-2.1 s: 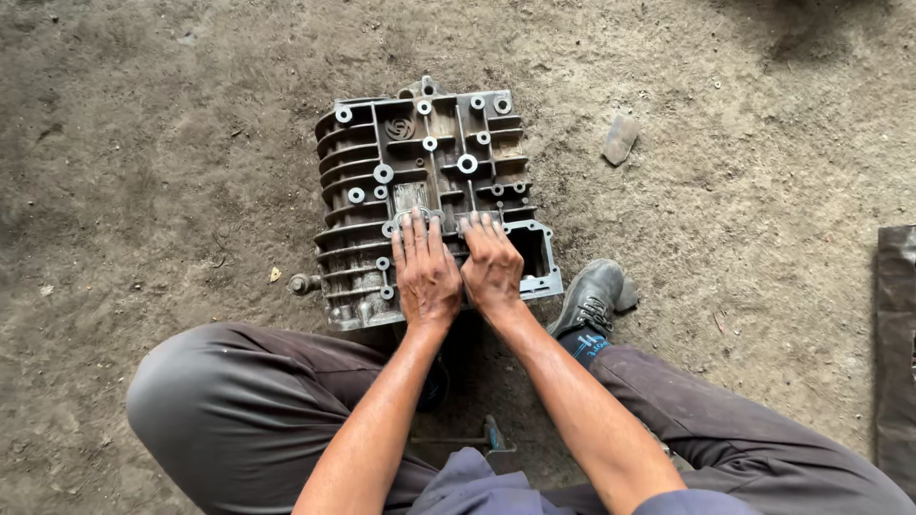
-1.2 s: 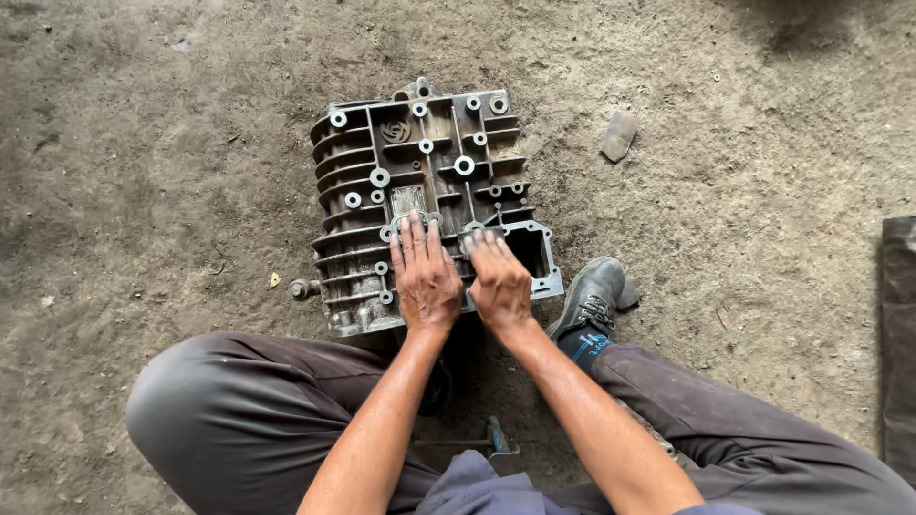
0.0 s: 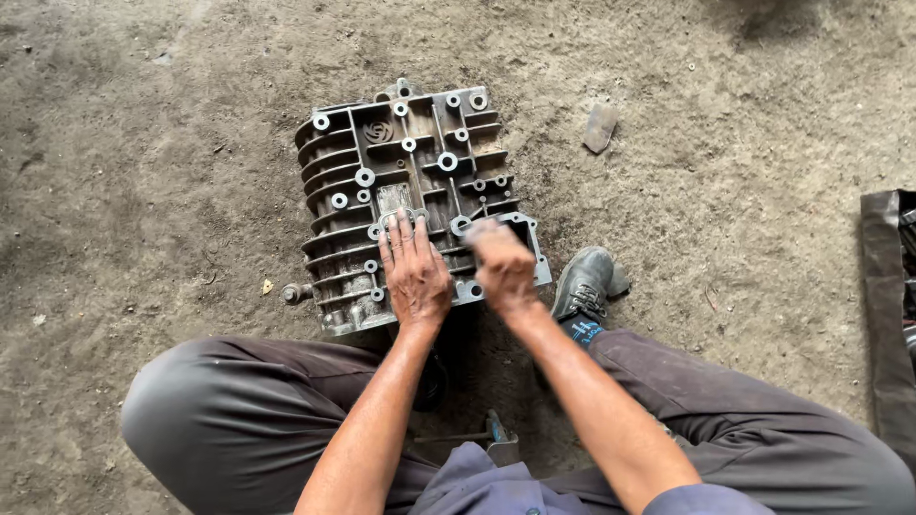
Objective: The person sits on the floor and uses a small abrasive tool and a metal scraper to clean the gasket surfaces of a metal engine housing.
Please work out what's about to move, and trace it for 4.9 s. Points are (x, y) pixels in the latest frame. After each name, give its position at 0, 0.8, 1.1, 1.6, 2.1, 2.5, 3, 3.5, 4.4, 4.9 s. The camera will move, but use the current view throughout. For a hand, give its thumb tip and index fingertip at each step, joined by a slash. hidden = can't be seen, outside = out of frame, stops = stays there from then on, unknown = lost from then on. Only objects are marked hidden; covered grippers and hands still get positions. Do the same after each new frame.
small grey piece of sandpaper: (478, 229) (487, 229) (497, 224) (493, 223) (522, 241) (528, 257) (531, 257) (525, 250) (533, 270) (505, 281)
right hand: (499, 242)/(478, 232) (504, 238)/(484, 227) (514, 237)/(493, 227) (512, 235)/(494, 223) (535, 263)/(523, 237) (544, 272)/(530, 247) (550, 275)/(533, 253) (541, 277)/(529, 253) (540, 284)/(528, 262) (510, 303)/(497, 281)

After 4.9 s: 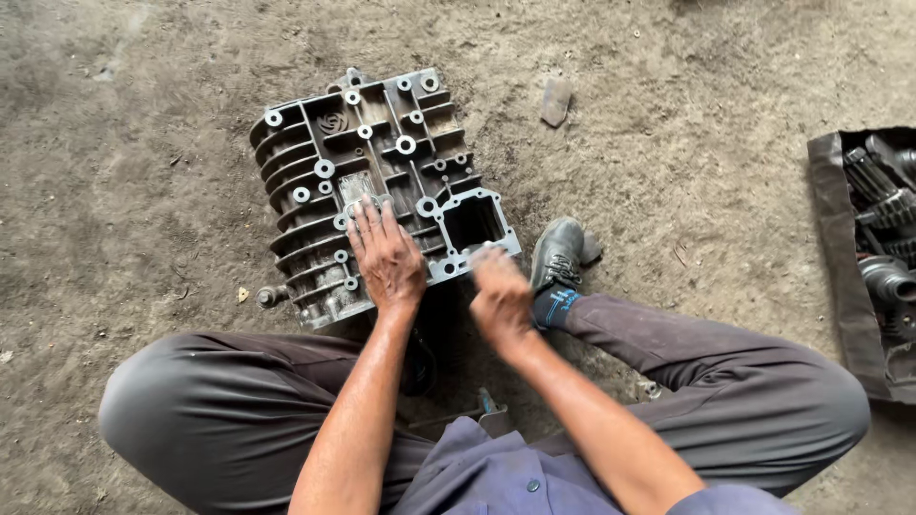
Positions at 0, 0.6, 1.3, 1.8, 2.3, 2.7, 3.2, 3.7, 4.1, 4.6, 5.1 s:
small grey piece of sandpaper: (482, 257) (461, 268) (449, 277) (490, 254) (463, 279) (451, 281) (490, 258) (508, 244) (488, 256) (509, 248) (503, 246)
right hand: (490, 278)/(475, 259) (472, 286)/(455, 265) (470, 283)/(449, 273) (501, 266)/(488, 256) (474, 278)/(460, 279) (469, 293)/(455, 283) (502, 276)/(485, 260) (519, 260)/(504, 248) (497, 266)/(480, 260) (514, 256)/(506, 252) (510, 255)/(501, 251)

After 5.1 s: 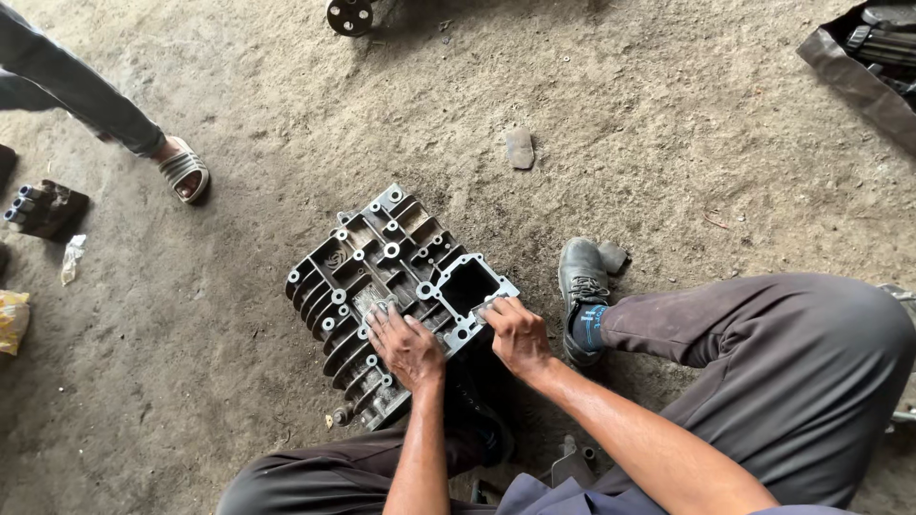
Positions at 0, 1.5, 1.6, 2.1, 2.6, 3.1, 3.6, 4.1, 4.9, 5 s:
small grey piece of sandpaper: (485, 308) (473, 333) (453, 352) (463, 340) (474, 324) (451, 364) (444, 344) (447, 348) (451, 364) (474, 334)
left hand: (406, 317)/(388, 305) (404, 329)/(385, 315) stops
right hand: (495, 313)/(484, 313) (484, 336)/(463, 335) (466, 361)/(454, 354) (476, 349)/(457, 345) (487, 330)/(474, 328) (463, 368)/(445, 358) (456, 353)/(445, 346) (459, 356)/(446, 352) (460, 364)/(449, 361) (481, 341)/(470, 339)

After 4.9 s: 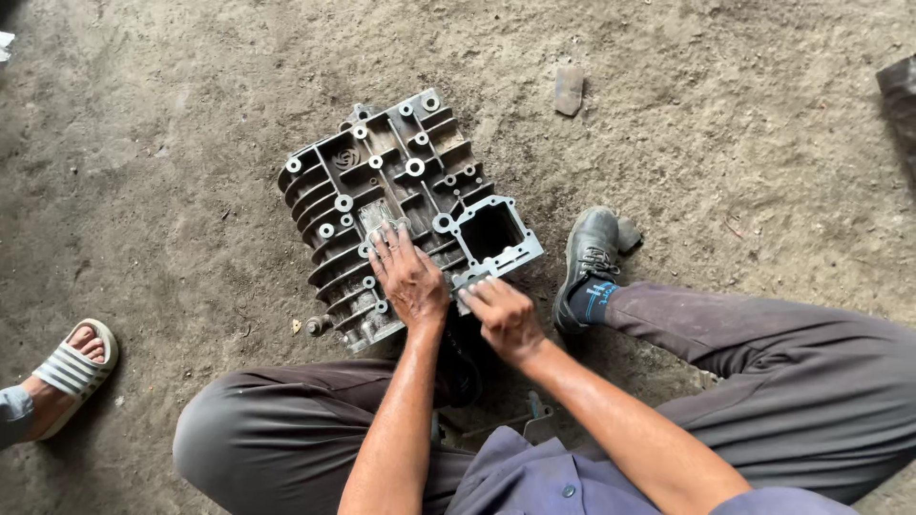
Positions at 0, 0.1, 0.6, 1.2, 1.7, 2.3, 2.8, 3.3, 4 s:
small grey piece of sandpaper: (468, 293) (499, 266) (521, 251) (506, 270) (482, 281) (516, 248) (517, 252) (494, 271) (487, 264)
right hand: (478, 295)/(466, 290) (506, 275)/(493, 271) (530, 258)/(517, 254) (516, 279)/(504, 275) (496, 285)/(484, 276) (528, 267)/(510, 254) (523, 265)/(509, 256) (502, 271)/(487, 266) (490, 270)/(486, 274)

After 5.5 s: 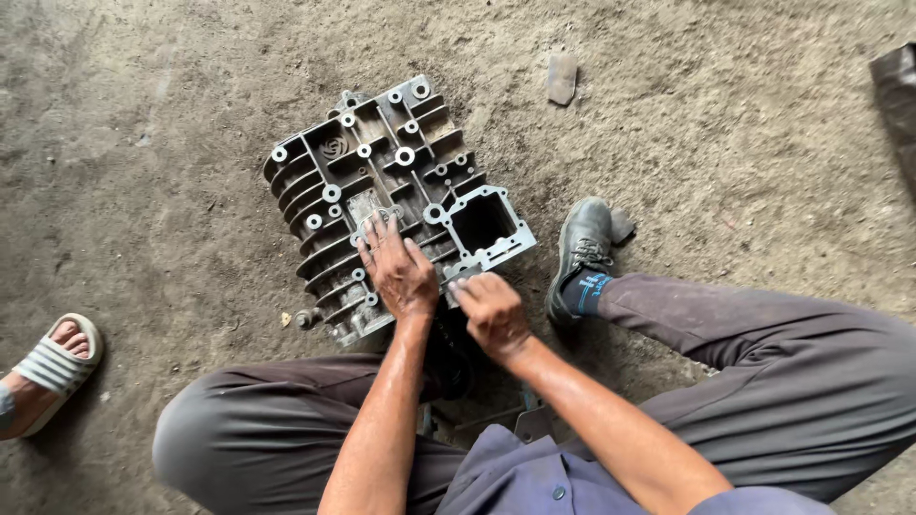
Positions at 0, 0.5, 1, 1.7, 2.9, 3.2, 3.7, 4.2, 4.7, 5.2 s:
small grey piece of sandpaper: (458, 285) (482, 274) (479, 265) (465, 278) (466, 243) (440, 207) (439, 226) (435, 209) (440, 219) (440, 220)
right hand: (468, 297)/(456, 283) (492, 284)/(478, 274) (487, 272)/(473, 264) (481, 285)/(467, 273) (481, 249)/(455, 244) (449, 211)/(436, 208) (461, 243)/(435, 222) (453, 223)/(431, 206) (455, 242)/(436, 223) (451, 226)/(431, 214)

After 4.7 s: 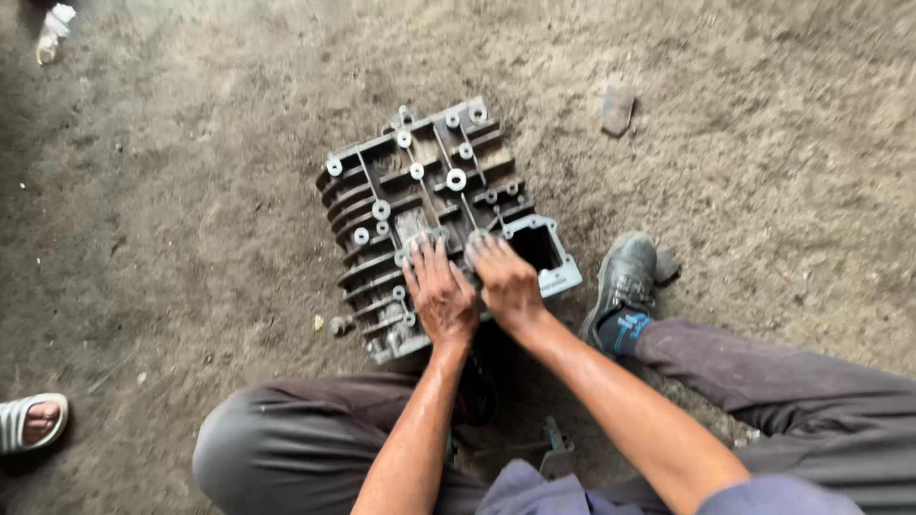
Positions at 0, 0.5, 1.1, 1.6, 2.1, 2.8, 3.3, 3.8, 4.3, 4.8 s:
small grey piece of sandpaper: (478, 242) (478, 243) (497, 238) (516, 231) (536, 220) (462, 159) (454, 181) (455, 183) (452, 172) (473, 219)
right hand: (491, 266)/(474, 245) (489, 250)/(470, 236) (513, 241)/(494, 243) (536, 252)/(518, 240) (554, 236)/(533, 211) (486, 168)/(454, 159) (481, 199)/(451, 180) (473, 190)/(448, 185) (466, 178)/(449, 177) (497, 237)/(467, 216)

